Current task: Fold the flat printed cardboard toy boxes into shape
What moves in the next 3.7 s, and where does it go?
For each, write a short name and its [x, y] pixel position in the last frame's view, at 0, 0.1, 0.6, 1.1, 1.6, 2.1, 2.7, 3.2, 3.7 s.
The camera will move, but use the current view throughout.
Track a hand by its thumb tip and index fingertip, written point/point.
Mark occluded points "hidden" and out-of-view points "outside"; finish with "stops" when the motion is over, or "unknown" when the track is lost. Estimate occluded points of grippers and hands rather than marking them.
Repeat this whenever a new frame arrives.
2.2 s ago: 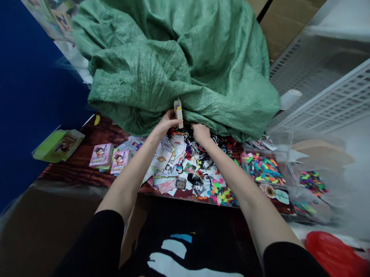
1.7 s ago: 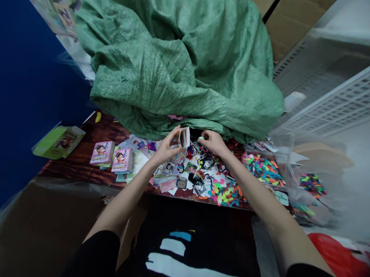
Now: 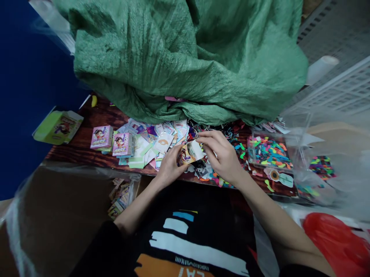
yellow printed toy box: [190, 153] [190, 152] [194, 158] [196, 169] [199, 169] [193, 178] [115, 138] [111, 139] hidden
large green woven sack: [188, 58] [188, 58] [188, 58] [188, 58] [188, 58] [188, 58] [188, 58] [181, 2] outside
left hand: [188, 163]/[185, 146] [188, 163]/[186, 146] [195, 163]/[189, 148] [193, 170]/[190, 156] [194, 173]/[193, 153] [191, 175]/[193, 160] [112, 137]/[105, 129] [171, 121]/[174, 114] [176, 70]/[163, 21]
right hand: [203, 147]/[191, 145] [196, 155]/[193, 154] [204, 148]/[204, 143] [205, 154]/[200, 151] [201, 157]/[203, 158] [200, 171]/[196, 168] [193, 173]/[187, 173] [199, 111]/[196, 111] [235, 60]/[264, 16]

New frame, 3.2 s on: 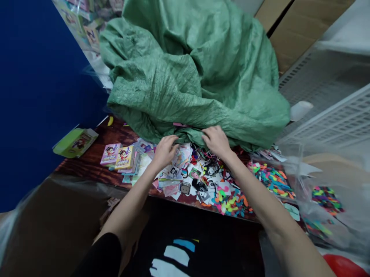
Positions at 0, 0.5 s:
large green woven sack: [194, 77] [201, 56]
left hand: [177, 145]/[180, 139] [185, 107]/[179, 79]
right hand: [201, 137]/[198, 137] [230, 102]/[247, 78]

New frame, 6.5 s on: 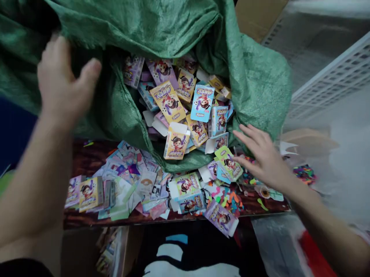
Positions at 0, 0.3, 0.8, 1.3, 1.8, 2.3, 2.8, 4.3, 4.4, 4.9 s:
large green woven sack: [156, 54] [156, 54] [142, 55] [156, 75] [153, 105] stops
purple printed toy box: [221, 218] [221, 218] [221, 218] [221, 218] [221, 218] [224, 215] [152, 212] [171, 200] [167, 202] [129, 213]
green printed toy box: [187, 185] [187, 185] [187, 185] [187, 185] [187, 185] [187, 185] [185, 185] [192, 179] stops
left hand: [105, 71]/[81, 43] [164, 160]/[163, 143] [149, 95]/[156, 90] [156, 122]/[156, 106] [142, 169]/[141, 154] [196, 235]/[210, 225] [163, 224]/[152, 205] [183, 214]/[173, 192] [180, 216]/[173, 194] [144, 220]/[139, 206]
right hand: [233, 159]/[232, 133] [221, 150]/[230, 131] [200, 97]/[208, 82] [208, 117]/[212, 101] [223, 219]/[216, 201] [219, 221]/[214, 208] [192, 214]/[180, 197] [217, 197]/[209, 191] [209, 210]/[203, 200] [209, 193]/[202, 188]

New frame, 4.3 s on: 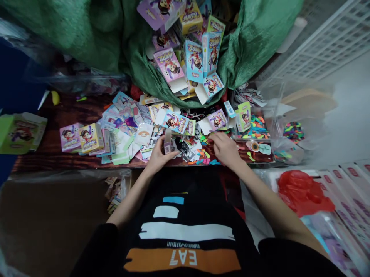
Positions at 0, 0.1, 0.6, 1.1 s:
purple printed toy box: [168, 142] [165, 143] [129, 148] [135, 151]
blue printed toy box: [175, 122] [175, 122] [175, 122] [159, 139]
left hand: [179, 151]/[170, 137] [176, 152]/[170, 138] [143, 152]/[139, 145] [146, 157]/[140, 149]
right hand: [211, 142]/[204, 139] [203, 152]/[198, 145] [204, 139]/[198, 137] [172, 146]/[162, 132]

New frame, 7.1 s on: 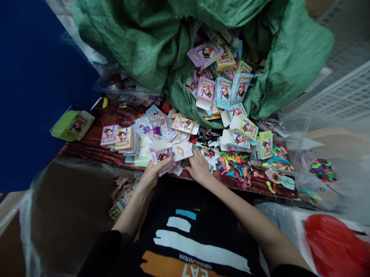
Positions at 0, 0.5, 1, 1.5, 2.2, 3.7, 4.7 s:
purple printed toy box: [164, 159] [178, 157] [188, 165] [186, 168] [191, 167] [198, 156] [206, 154]
white card packet with dark square toy: [186, 162] [196, 154] [219, 143] [205, 150] [204, 154] hidden hidden
left hand: [171, 158]/[171, 153] [187, 162]/[185, 156] [183, 162]/[195, 168] [182, 153]/[197, 165] [189, 151]/[201, 166] [197, 162]/[195, 144] [198, 159]/[207, 144]
right hand: [186, 165]/[186, 161] [200, 148]/[205, 151] [225, 138]/[228, 134] [211, 145]/[216, 147] [202, 151]/[209, 152] [204, 161]/[200, 151] [212, 155]/[211, 162]

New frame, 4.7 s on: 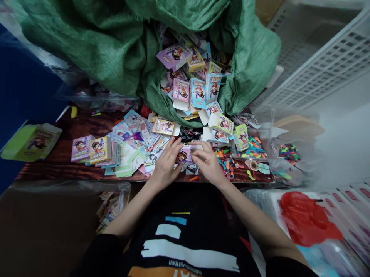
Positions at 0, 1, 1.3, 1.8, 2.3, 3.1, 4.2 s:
purple printed toy box: [186, 155] [181, 160] [181, 161] [180, 161] [179, 157] [183, 167] [176, 165]
left hand: [179, 161]/[185, 144] [183, 165]/[180, 149] [183, 165]/[180, 151] [182, 164]/[181, 151] [181, 165]/[174, 148] [185, 177]/[181, 158] [175, 174]/[172, 157]
right hand: [192, 155]/[191, 161] [188, 162]/[184, 165] [188, 164]/[185, 167] [186, 162]/[180, 165] [225, 164]/[220, 164] [218, 160]/[219, 160] [198, 148]/[194, 150]

